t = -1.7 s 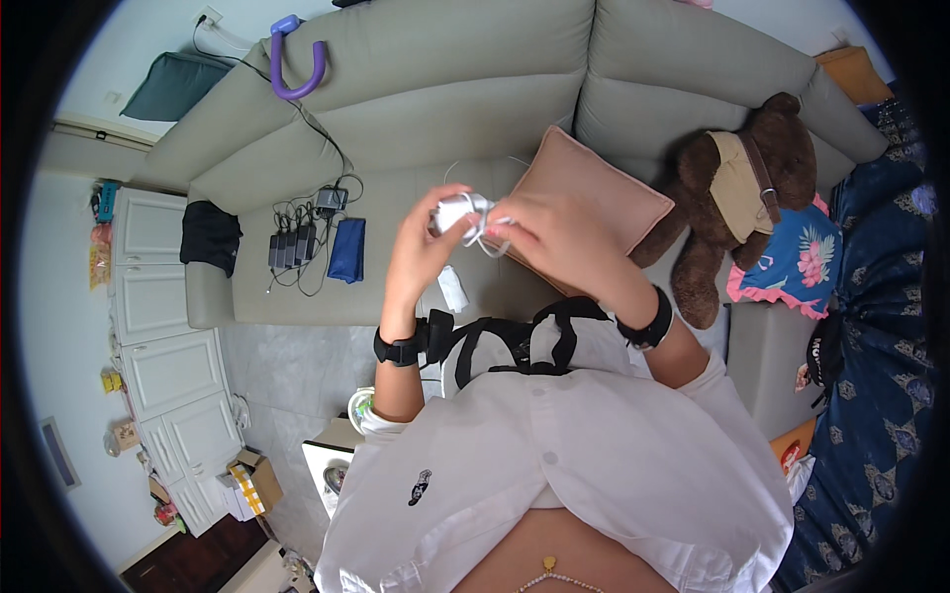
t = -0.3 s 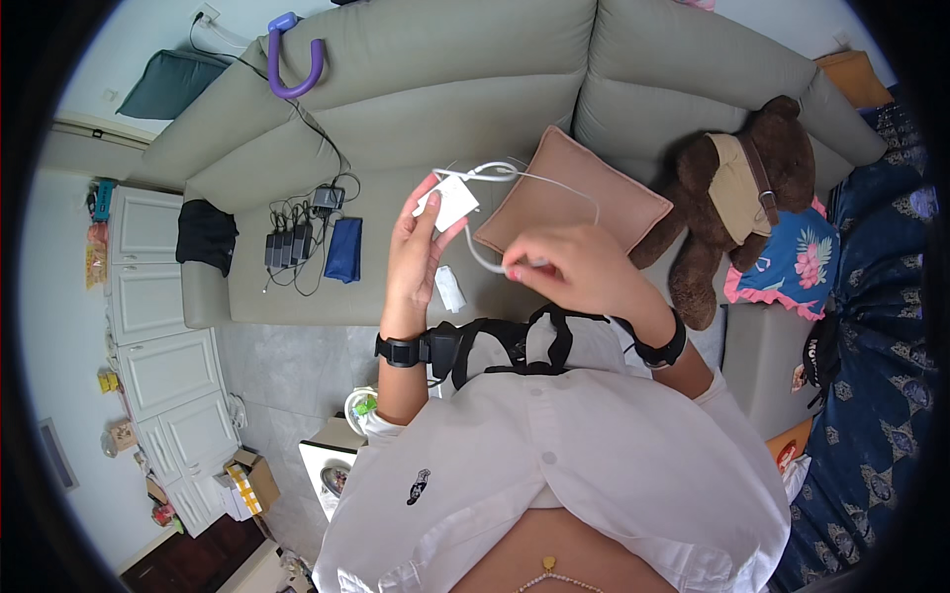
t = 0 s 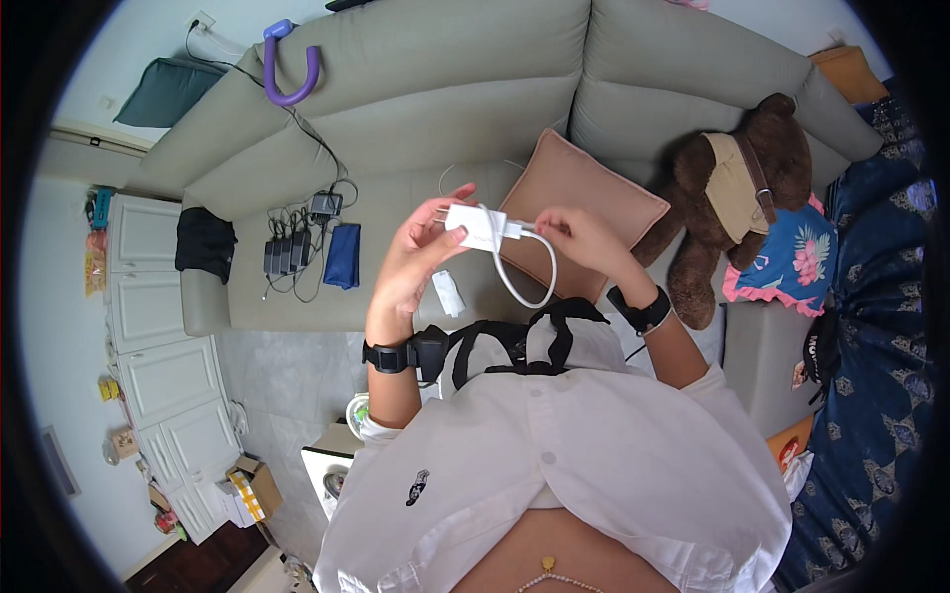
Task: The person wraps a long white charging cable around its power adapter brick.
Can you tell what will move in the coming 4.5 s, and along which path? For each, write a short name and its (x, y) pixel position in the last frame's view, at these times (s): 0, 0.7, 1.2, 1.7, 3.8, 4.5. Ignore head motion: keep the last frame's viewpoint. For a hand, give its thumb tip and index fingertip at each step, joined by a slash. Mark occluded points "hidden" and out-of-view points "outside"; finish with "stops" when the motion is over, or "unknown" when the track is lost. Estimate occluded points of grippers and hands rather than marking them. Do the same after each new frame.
white charger with thick white cable: (477, 228) (432, 226) (414, 213) (466, 261) (451, 211) (424, 199)
left hand: (457, 222)/(464, 200) (415, 201)/(430, 205) (377, 194)/(414, 190) (479, 249)/(482, 236) (442, 191)/(460, 180) (438, 195)/(417, 184)
right hand: (543, 236)/(541, 235) (591, 204)/(567, 208) (596, 301)/(601, 314) (598, 216)/(579, 231) (505, 243)/(502, 266) (507, 252)/(511, 274)

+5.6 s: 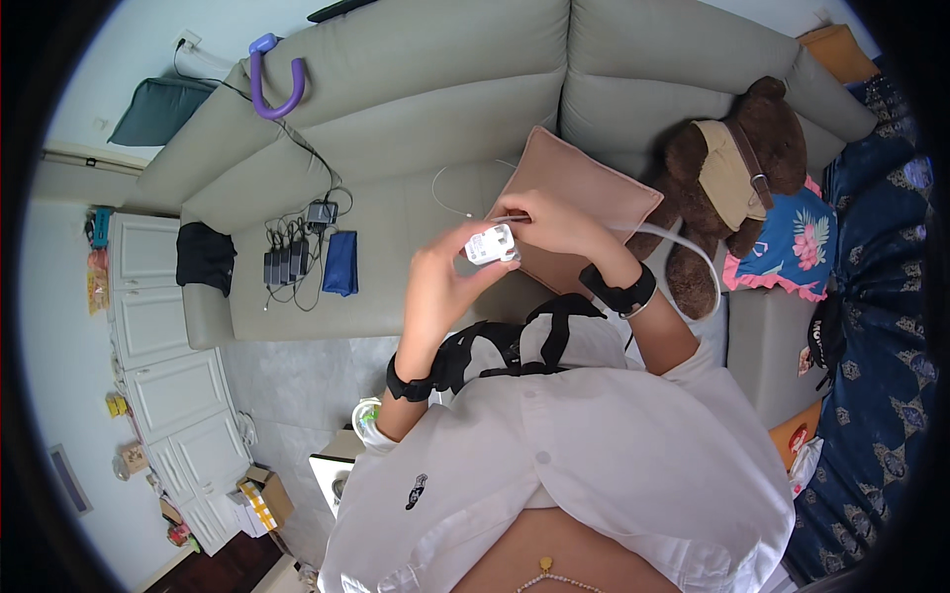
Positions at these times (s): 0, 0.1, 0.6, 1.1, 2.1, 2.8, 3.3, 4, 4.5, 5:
white charger with thick white cable: (491, 245) (479, 239) (450, 216) (450, 205) (511, 252) (497, 224) (477, 202) (486, 208) (512, 233) (515, 250)
left hand: (510, 265)/(490, 232) (499, 253)/(475, 223) (457, 215)/(434, 208) (447, 208)/(441, 207) (509, 265)/(505, 230) (490, 237)/(487, 212) (482, 218)/(468, 192) (468, 206)/(479, 204) (499, 229)/(506, 220) (515, 264)/(512, 233)
right hand: (499, 231)/(492, 225) (502, 221)/(498, 220) (492, 208)/(490, 226) (484, 212)/(469, 233) (532, 247)/(538, 255) (520, 215)/(528, 214) (504, 201)/(490, 220) (491, 246)/(485, 256) (519, 250)/(511, 245) (525, 224)/(520, 232)

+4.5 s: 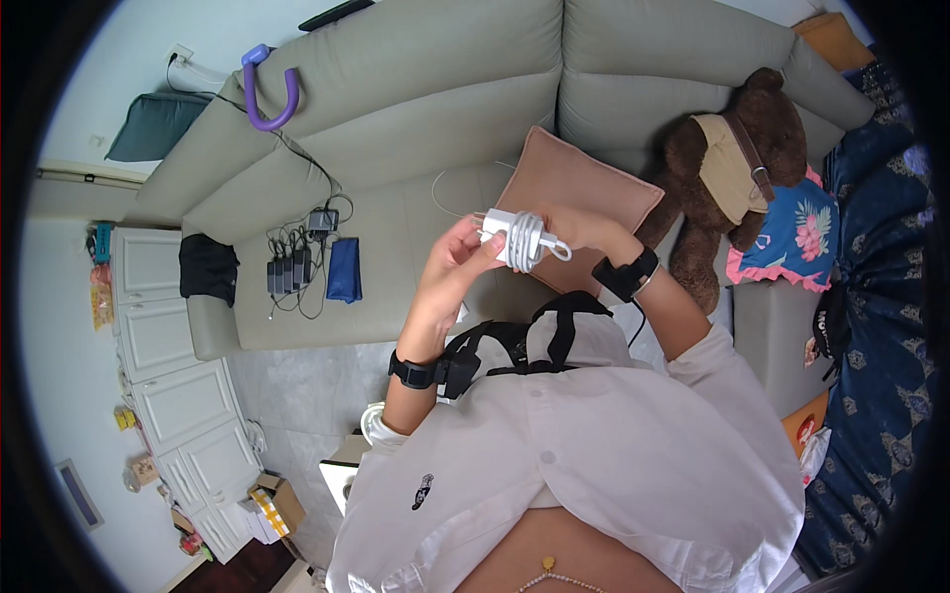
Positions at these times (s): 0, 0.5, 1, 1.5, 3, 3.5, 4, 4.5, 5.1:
white charger with thick white cable: (514, 239) (516, 256) (509, 258) (490, 240) (491, 244) (491, 250) (499, 278) (506, 289) (515, 292)
left hand: (499, 236)/(507, 227) (517, 271)/(513, 239) (513, 271)/(504, 243) (507, 253)/(485, 233) (508, 254)/(478, 233) (506, 256)/(484, 231) (504, 287)/(500, 267) (514, 292)/(510, 269) (528, 301)/(521, 273)
right hand: (521, 255)/(513, 250) (526, 230)/(521, 237) (525, 217)/(506, 201) (508, 234)/(503, 207) (500, 231)/(489, 218) (500, 239)/(491, 227) (511, 293)/(501, 257) (524, 269)/(515, 267) (533, 260)/(525, 260)

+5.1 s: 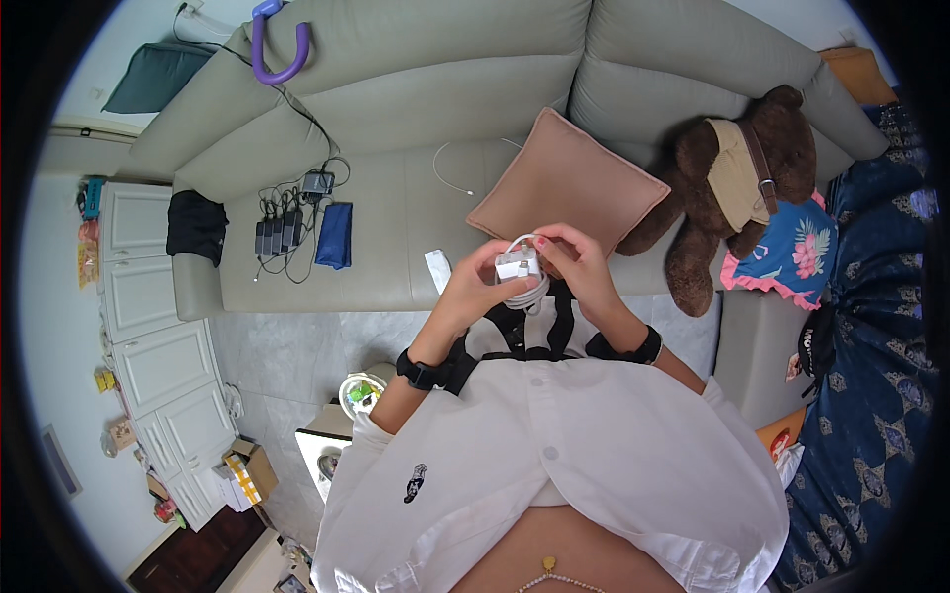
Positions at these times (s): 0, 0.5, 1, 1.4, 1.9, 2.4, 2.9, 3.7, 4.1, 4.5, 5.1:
white charger with thick white cable: (520, 273) (514, 264) (503, 243) (508, 232) (510, 229) (506, 231) (386, 218) (364, 203) (351, 174) (358, 179) (358, 179)
left hand: (532, 283)/(527, 253) (526, 271)/(522, 245) (507, 242)/(502, 226) (499, 226)/(501, 213) (480, 227)/(493, 219) (482, 233)/(484, 214) (402, 230)/(406, 224) (379, 217)/(382, 219) (364, 190)/(366, 194) (436, 194)/(437, 200) (445, 162)/(448, 173)
right hand: (542, 242)/(532, 240) (539, 245)/(533, 239) (520, 262)/(523, 226) (520, 261)/(521, 213) (540, 247)/(538, 202) (557, 229)/(546, 228) (560, 239)/(551, 240) (569, 278)/(563, 282) (573, 267)/(567, 274) (568, 267)/(561, 275) (576, 256)/(566, 259)

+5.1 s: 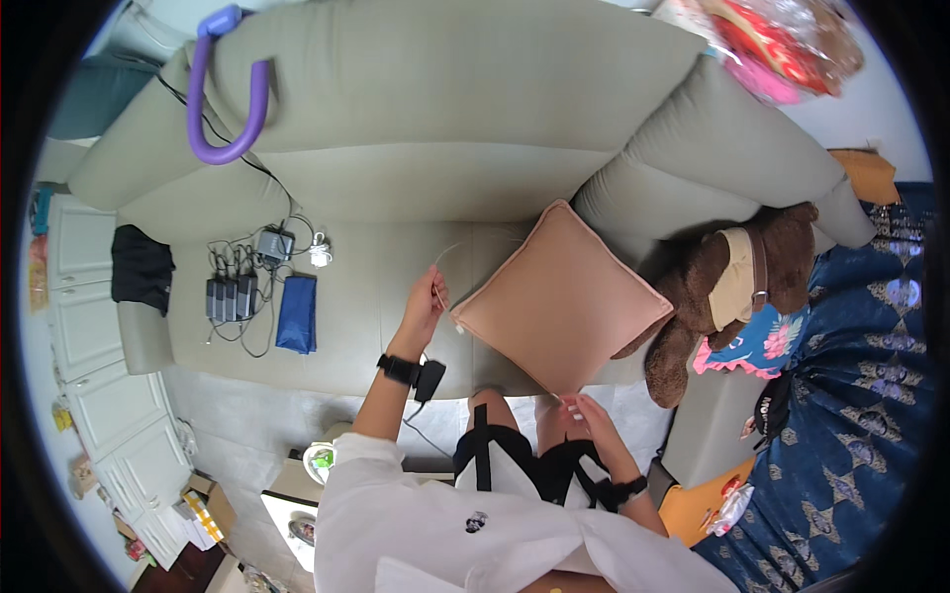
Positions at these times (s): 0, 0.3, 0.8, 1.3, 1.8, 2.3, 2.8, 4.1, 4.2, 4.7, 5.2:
white charger with thin beige cable: (442, 256) (516, 354) (645, 448) (651, 395) (583, 434) (488, 444) (596, 404) (728, 447) (727, 447) (724, 450) (717, 455)
left hand: (432, 267)/(436, 282) (506, 323)/(521, 345) (656, 450)/(659, 456) (544, 283)/(560, 293) (425, 311)/(452, 314) (409, 374)/(433, 361) (627, 441)/(624, 399) (742, 478)/(747, 457) (743, 478)/(744, 459) (747, 479)/(744, 467) (745, 479)/(737, 471)
right hand: (578, 400)/(564, 397) (590, 407)/(586, 368) (716, 467)/(707, 464) (809, 517)/(796, 510) (848, 457)/(843, 463) (844, 431)/(838, 437) (837, 419)/(835, 414) (746, 467)/(729, 475) (746, 467)/(727, 477) (742, 465)/(722, 480) (737, 467)/(716, 480)

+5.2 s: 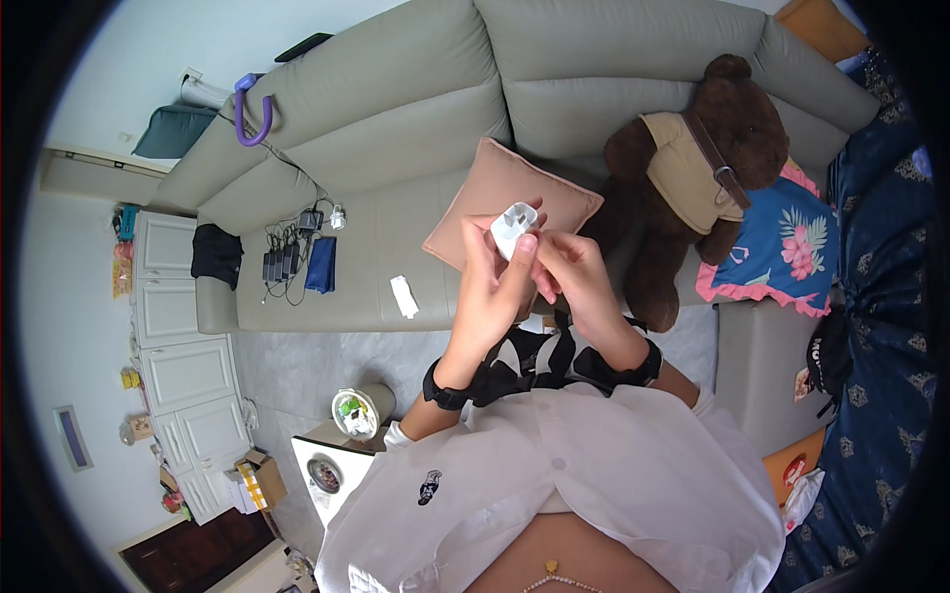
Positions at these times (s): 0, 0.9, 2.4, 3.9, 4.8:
white charger with thin beige cable: (514, 230) (504, 215) (517, 250) (497, 207) (531, 304)
left hand: (530, 235)/(513, 225) (517, 215)/(501, 209) (498, 244)/(515, 230) (492, 226)/(481, 197) (511, 319)/(536, 282)
right hand: (533, 233)/(534, 270) (518, 245)/(513, 223) (543, 285)/(546, 309) (513, 239)/(498, 248) (535, 257)/(533, 277)

